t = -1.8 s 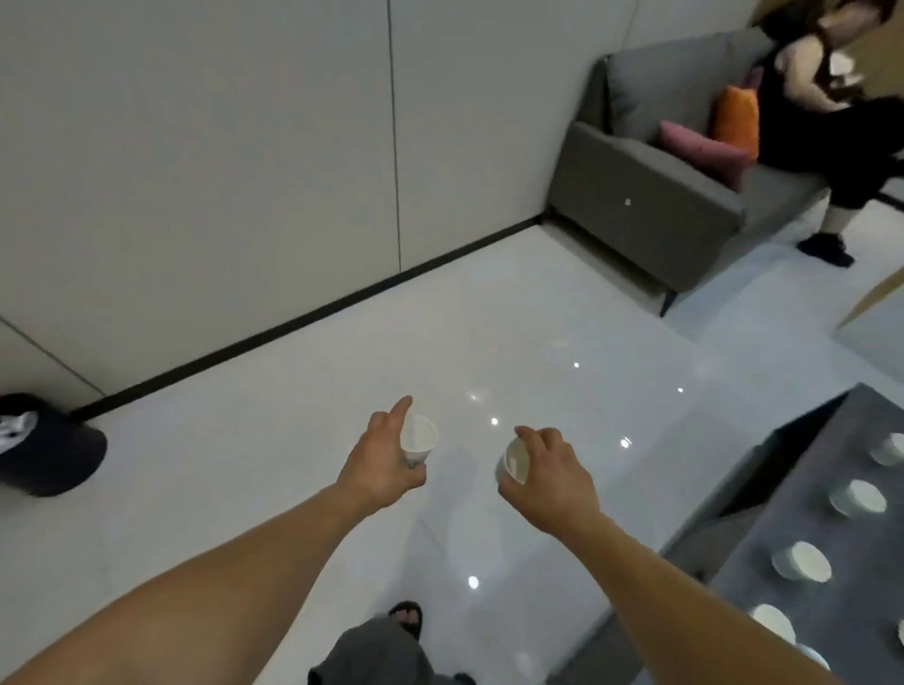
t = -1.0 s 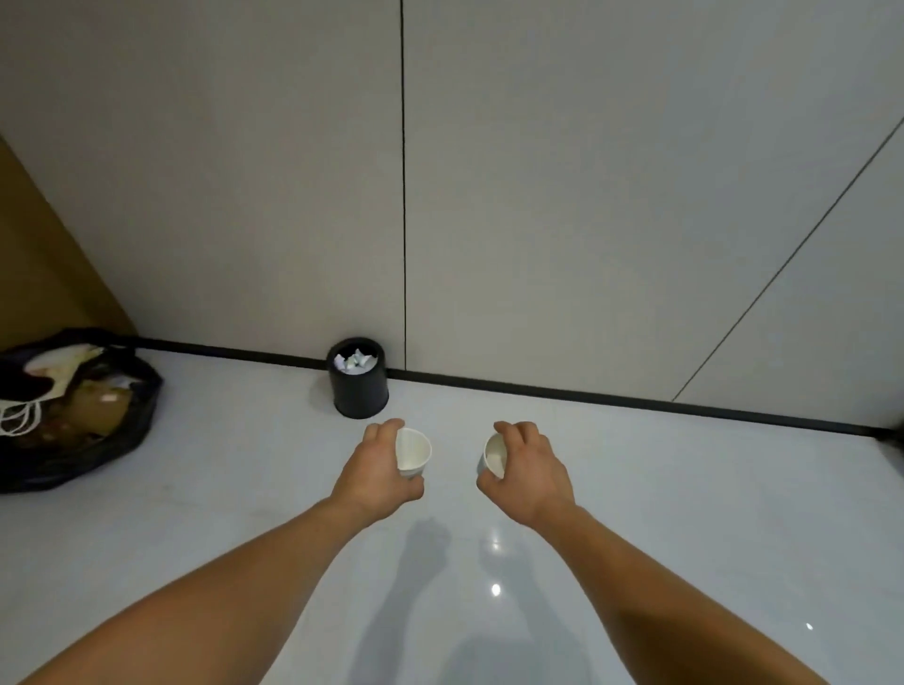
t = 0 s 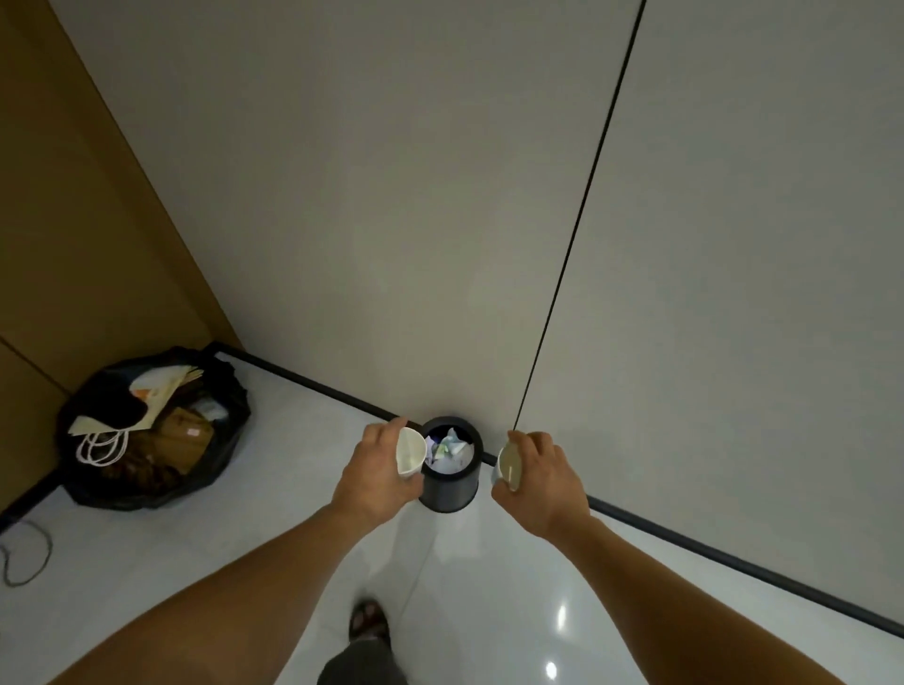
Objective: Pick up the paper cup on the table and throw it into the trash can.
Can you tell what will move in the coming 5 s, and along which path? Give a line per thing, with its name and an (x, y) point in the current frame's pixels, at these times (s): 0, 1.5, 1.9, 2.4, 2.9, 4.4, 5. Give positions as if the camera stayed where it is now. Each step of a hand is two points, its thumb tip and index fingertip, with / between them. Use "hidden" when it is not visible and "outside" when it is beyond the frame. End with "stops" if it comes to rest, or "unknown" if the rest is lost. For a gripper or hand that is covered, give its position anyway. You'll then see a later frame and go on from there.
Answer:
white paper cup: (410, 452) (437, 453) stops
white paper cup: (507, 466) (464, 451) stops
left hand: (424, 476)/(403, 419) (451, 457)/(440, 435) (447, 465)/(437, 438) (452, 441)/(443, 407) (460, 409)/(458, 375) unknown
right hand: (494, 478)/(511, 430) (449, 456)/(461, 437) (452, 460)/(465, 441) (468, 435)/(488, 422) (494, 421)/(530, 400) unknown

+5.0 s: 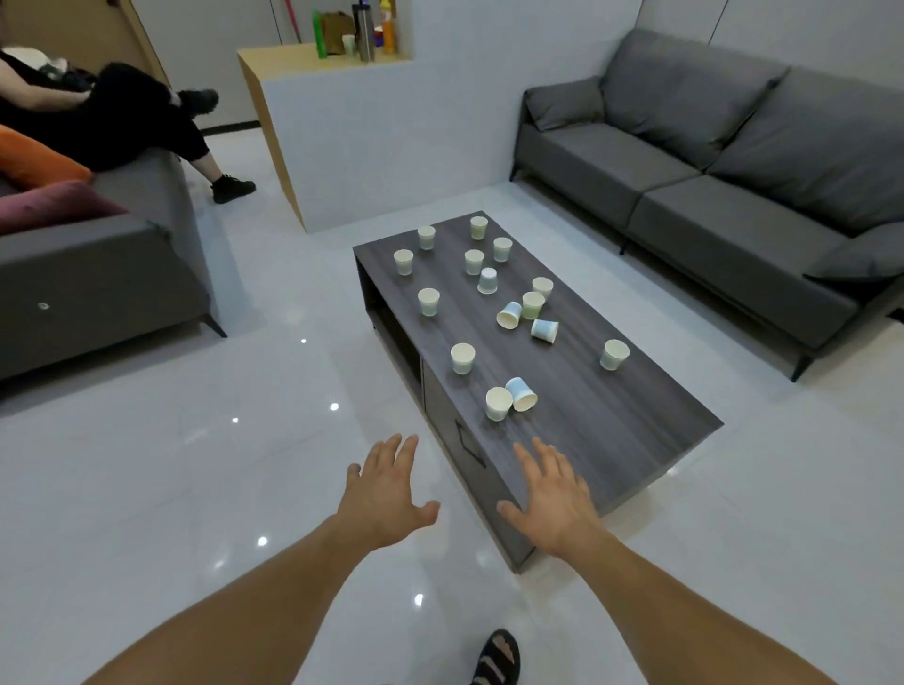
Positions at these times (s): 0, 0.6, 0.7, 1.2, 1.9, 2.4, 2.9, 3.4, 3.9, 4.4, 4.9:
blue and white paper cup: (497, 404) (497, 404) (497, 404) (487, 396) (458, 390) (402, 367) (236, 533) outside hidden hidden hidden
blue and white paper cup: (521, 394) (521, 394) (521, 394) (521, 394) (518, 394) (473, 370) (325, 436) outside outside hidden hidden
left hand: (437, 497)/(409, 430) (453, 384)/(446, 344) (454, 380)/(450, 344) (465, 398)/(460, 370) (462, 402)/(455, 381) (417, 379)/(385, 358) (271, 530)/(189, 541) outside unknown
right hand: (500, 498)/(521, 439) (493, 389)/(510, 361) (491, 386)/(505, 361) (485, 396)/(497, 381) (506, 398)/(528, 381) (471, 378)/(479, 361) (323, 451)/(308, 416) outside unknown

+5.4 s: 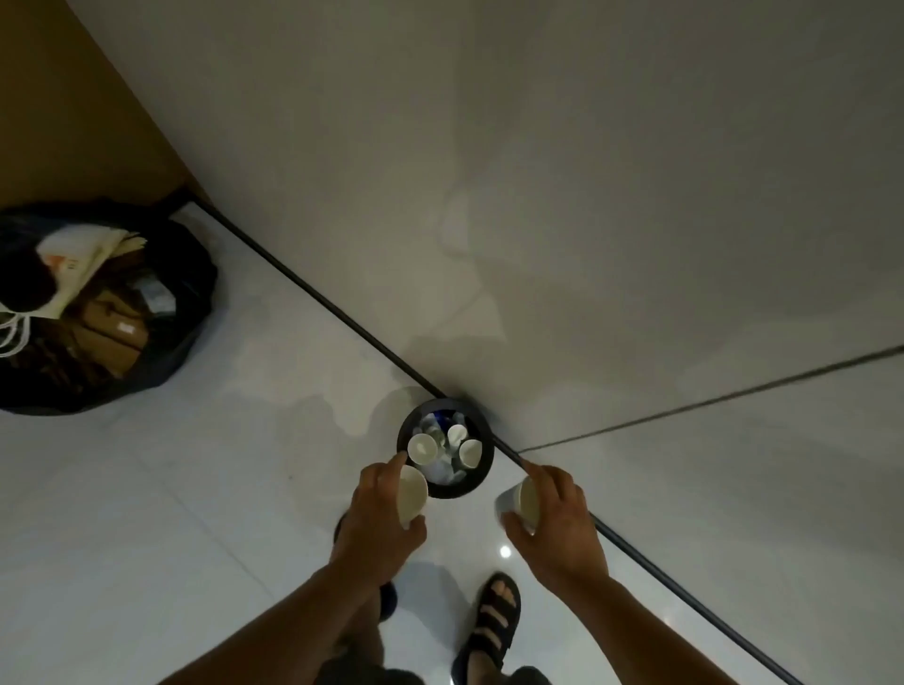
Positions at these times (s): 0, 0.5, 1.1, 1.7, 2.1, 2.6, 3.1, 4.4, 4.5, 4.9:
blue and white paper cup: (410, 494) (427, 439) (436, 432) (429, 434) (429, 434) (429, 434) hidden hidden hidden hidden
blue and white paper cup: (518, 506) (469, 447) (462, 461) (466, 458) (466, 458) (466, 458) (466, 458) hidden hidden hidden
left hand: (428, 511)/(401, 448) (434, 470)/(427, 427) (440, 457)/(436, 423) (445, 455)/(433, 413) (442, 460)/(428, 414) (441, 452)/(421, 397) (482, 551)/(494, 447) unknown
right hand: (501, 513)/(525, 464) (466, 454)/(474, 427) (456, 463)/(461, 441) (451, 461)/(463, 431) (456, 463)/(469, 429) (479, 471)/(510, 434) (538, 647)/(616, 605) unknown

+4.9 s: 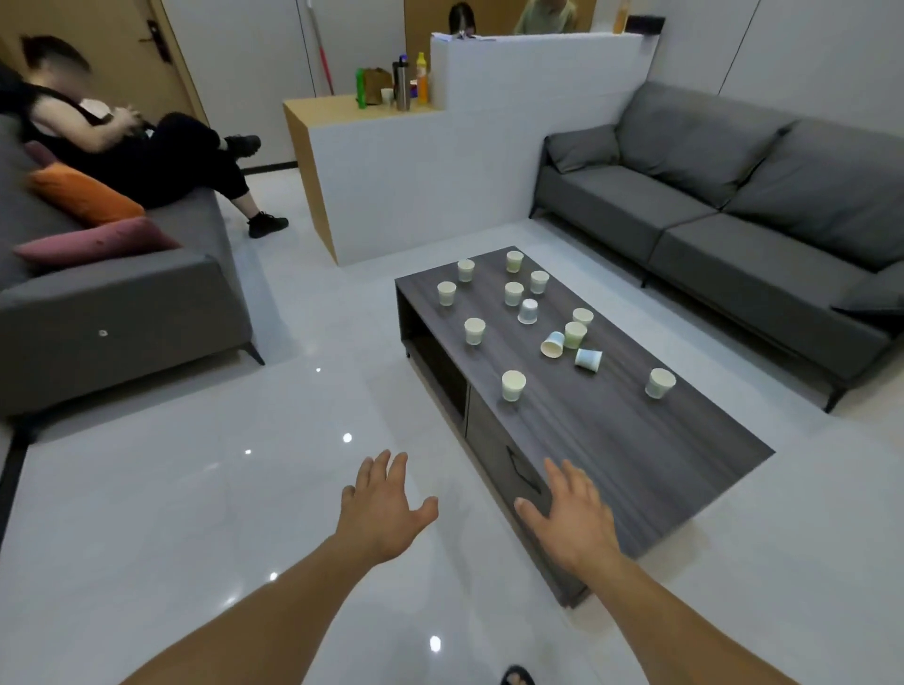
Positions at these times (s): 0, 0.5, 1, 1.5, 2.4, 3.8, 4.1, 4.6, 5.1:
white paper cup: (513, 384) (513, 384) (513, 384) (506, 383) (566, 350) (370, 351) (323, 473) outside hidden
white paper cup: (660, 383) (660, 383) (660, 383) (660, 383) (654, 378) (433, 352) (386, 411) outside hidden
left hand: (432, 492)/(398, 448) (459, 367)/(434, 343) (483, 332)/(469, 313) (488, 367)/(483, 348) (566, 360)/(570, 338) (385, 360)/(349, 339) (348, 472)/(287, 471) outside unknown
right hand: (521, 495)/(553, 455) (517, 370)/(540, 347) (511, 363)/(524, 340) (509, 393)/(501, 371) (638, 368)/(659, 354) (431, 352)/(419, 334) (389, 416)/(362, 399) outside unknown

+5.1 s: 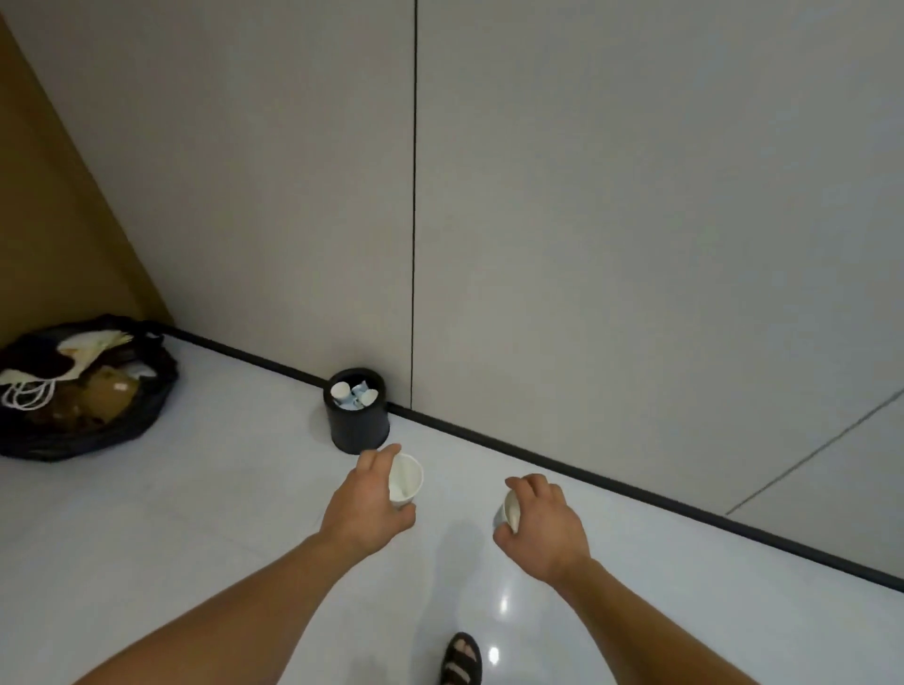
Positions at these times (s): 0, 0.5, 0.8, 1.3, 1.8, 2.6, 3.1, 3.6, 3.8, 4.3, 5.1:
white paper cup: (404, 479) (338, 350) (324, 314) (314, 327) (338, 374) (340, 374) (340, 374) hidden hidden hidden hidden
white paper cup: (508, 511) (416, 359) (389, 331) (367, 341) (362, 384) (366, 397) (366, 397) (366, 397) hidden hidden hidden
left hand: (416, 504)/(395, 444) (350, 371)/(326, 335) (332, 337)/(319, 305) (323, 342)/(310, 323) (343, 387)/(335, 370) (355, 399)/(344, 380) (344, 358)/(333, 344) (336, 304)/(337, 288) (345, 310)/(356, 292) (446, 434)/(493, 405) outside
right hand: (498, 519)/(508, 474) (409, 363)/(411, 337) (381, 334)/(388, 316) (360, 342)/(369, 330) (359, 388)/(365, 375) (358, 404)/(364, 388) (355, 371)/(366, 352) (366, 318)/(391, 302) (370, 326)/(403, 311) (427, 490)/(482, 505) outside

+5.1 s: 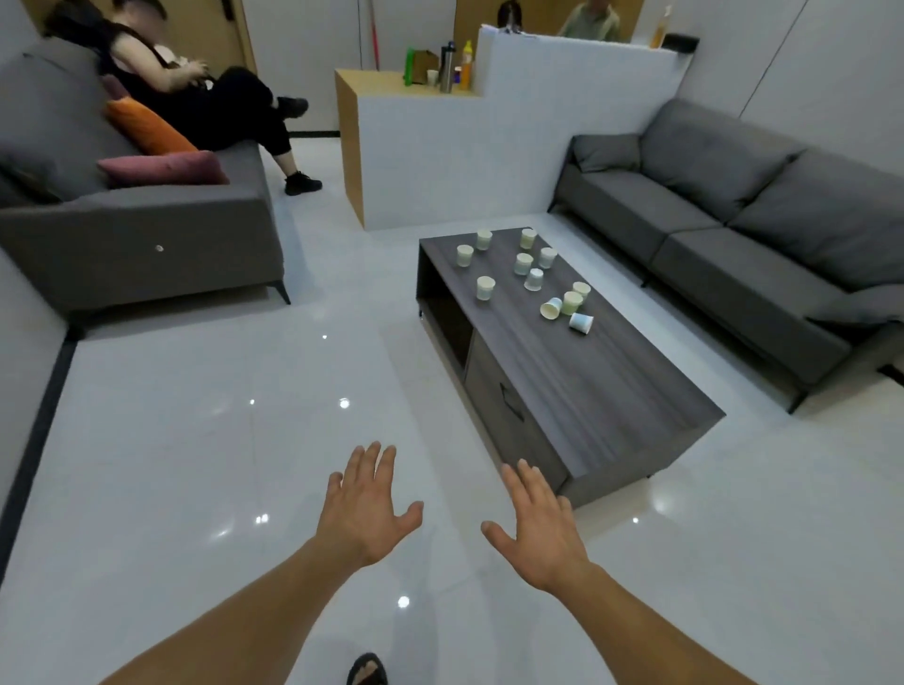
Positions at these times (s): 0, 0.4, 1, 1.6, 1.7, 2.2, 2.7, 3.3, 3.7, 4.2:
blue and white paper cup: (581, 323) (581, 323) (581, 323) (581, 323) (581, 323) (581, 323) (566, 317) (535, 300) (516, 288) (494, 252)
green and white paper cup: (571, 302) (571, 302) (571, 302) (571, 302) (571, 302) (571, 302) (571, 302) (573, 302) (578, 304) (547, 277)
left hand: (419, 496)/(386, 440) (450, 373)/(431, 337) (481, 273)/(469, 252) (521, 248)/(521, 231) (528, 250)/(529, 234) (561, 288)/(562, 277) (558, 302)/(569, 289) (540, 293)/(540, 284) (522, 281)/(520, 270) (500, 247)/(497, 231)
right hand: (486, 517)/(510, 461) (497, 396)/(521, 364) (518, 293)/(537, 276) (556, 297)/(578, 291) (564, 296)/(586, 292) (582, 320)/(597, 312) (564, 306)/(572, 314) (567, 287)/(589, 293) (567, 294)/(587, 294) (540, 268)/(557, 264)

